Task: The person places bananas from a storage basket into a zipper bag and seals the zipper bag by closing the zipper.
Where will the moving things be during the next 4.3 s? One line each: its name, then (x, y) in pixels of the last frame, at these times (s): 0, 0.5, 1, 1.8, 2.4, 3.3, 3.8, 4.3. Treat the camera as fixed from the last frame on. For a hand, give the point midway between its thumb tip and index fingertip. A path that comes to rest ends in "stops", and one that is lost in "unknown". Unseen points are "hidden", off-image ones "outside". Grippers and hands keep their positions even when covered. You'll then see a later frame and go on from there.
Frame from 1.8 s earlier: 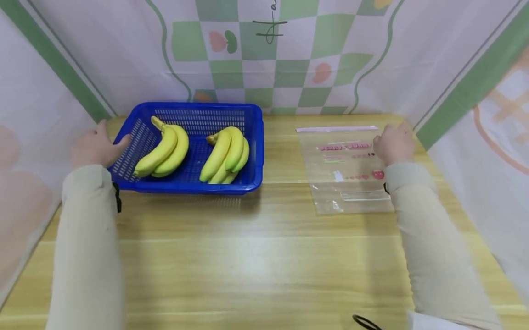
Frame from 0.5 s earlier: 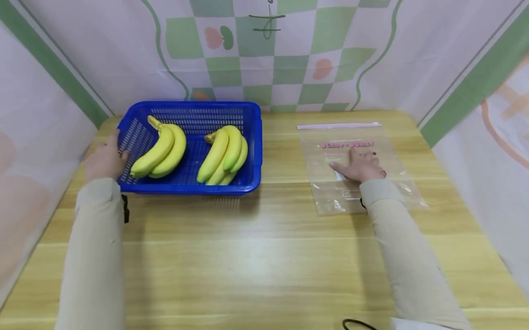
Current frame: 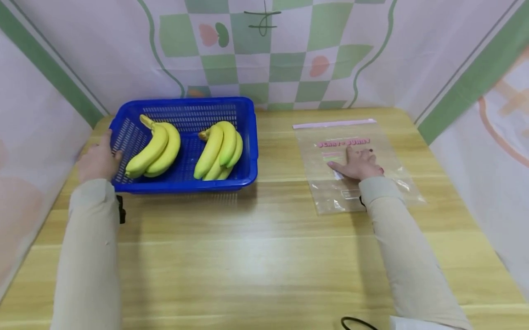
clear zipper bag with pink print: (355, 164) (355, 164) (352, 164) (348, 161) (347, 159) stops
right hand: (350, 154) (349, 154) (346, 155) (343, 156) (345, 149) (343, 150) (341, 153) (333, 154)

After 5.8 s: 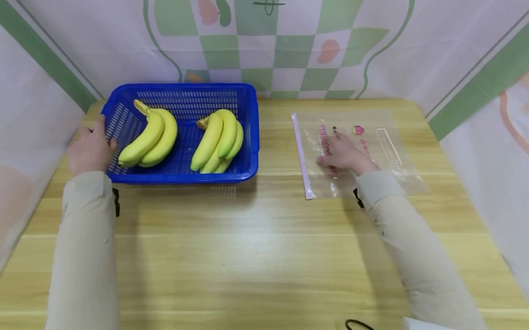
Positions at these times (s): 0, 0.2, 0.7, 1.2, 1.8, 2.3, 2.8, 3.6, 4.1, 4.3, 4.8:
clear zipper bag with pink print: (355, 152) (356, 153) (355, 153) (356, 153) (352, 149) (352, 140) (349, 143) (339, 139) (339, 138) (342, 138) (339, 135)
right hand: (331, 148) (319, 149) (306, 162) (309, 162) (314, 162) (322, 158) (323, 156) (330, 138) (333, 134) (328, 138) (341, 131)

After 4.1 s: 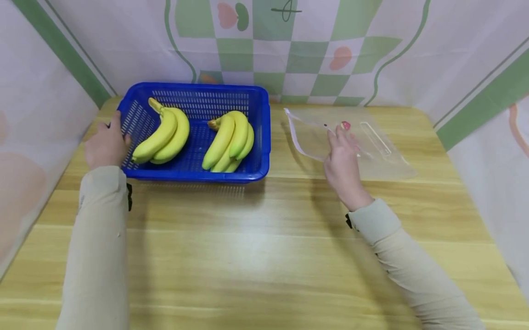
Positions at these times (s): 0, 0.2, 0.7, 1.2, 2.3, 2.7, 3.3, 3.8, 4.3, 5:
left hand: (134, 121) (134, 121) (134, 121) (135, 122) (134, 121) (134, 121) (134, 116) (191, 103) (245, 126) (249, 130)
right hand: (343, 140) (338, 143) (351, 136) (354, 134) (353, 133) (352, 134) (351, 135) (352, 136) (348, 138) (342, 139)

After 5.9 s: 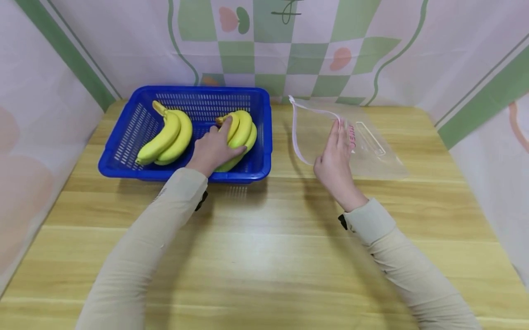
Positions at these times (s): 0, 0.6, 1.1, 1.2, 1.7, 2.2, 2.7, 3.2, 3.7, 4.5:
clear zipper bag with pink print: (342, 138) (343, 139) (344, 140) (344, 140) (347, 138) (349, 139) stops
large bunch of bananas: (232, 140) (230, 139) (230, 135) (231, 132) (244, 124) (264, 108) (288, 125) (298, 129) (303, 126) (312, 129)
left hand: (250, 131) (247, 131) (246, 126) (246, 124) (252, 116) (273, 111) (301, 122) (310, 126) (311, 127) (316, 135)

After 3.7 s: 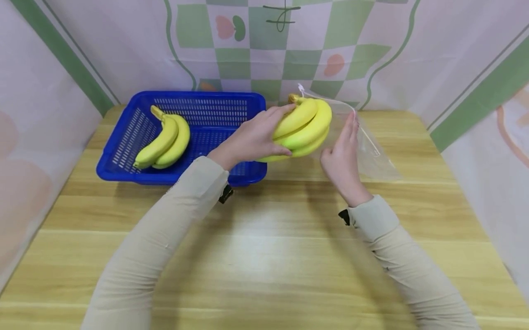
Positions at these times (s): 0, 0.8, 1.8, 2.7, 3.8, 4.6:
clear zipper bag with pink print: (346, 138) (345, 140) (342, 142) (334, 141) (326, 139) (325, 138)
large bunch of bananas: (298, 129) (307, 132) (299, 136) (296, 135) (303, 136) (304, 140)
left hand: (305, 130) (310, 138) (305, 129) (296, 121) (305, 123) (299, 131)
right hand: (353, 131) (350, 133) (350, 132) (349, 129) (342, 127) (343, 127)

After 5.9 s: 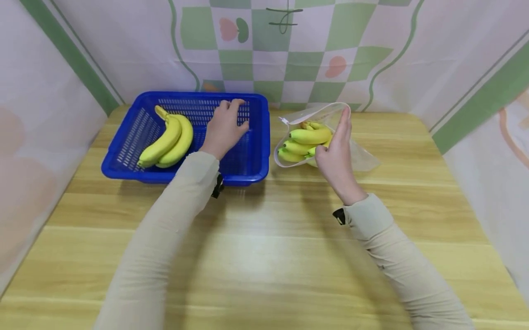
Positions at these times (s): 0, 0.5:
left hand: (258, 112) (221, 115)

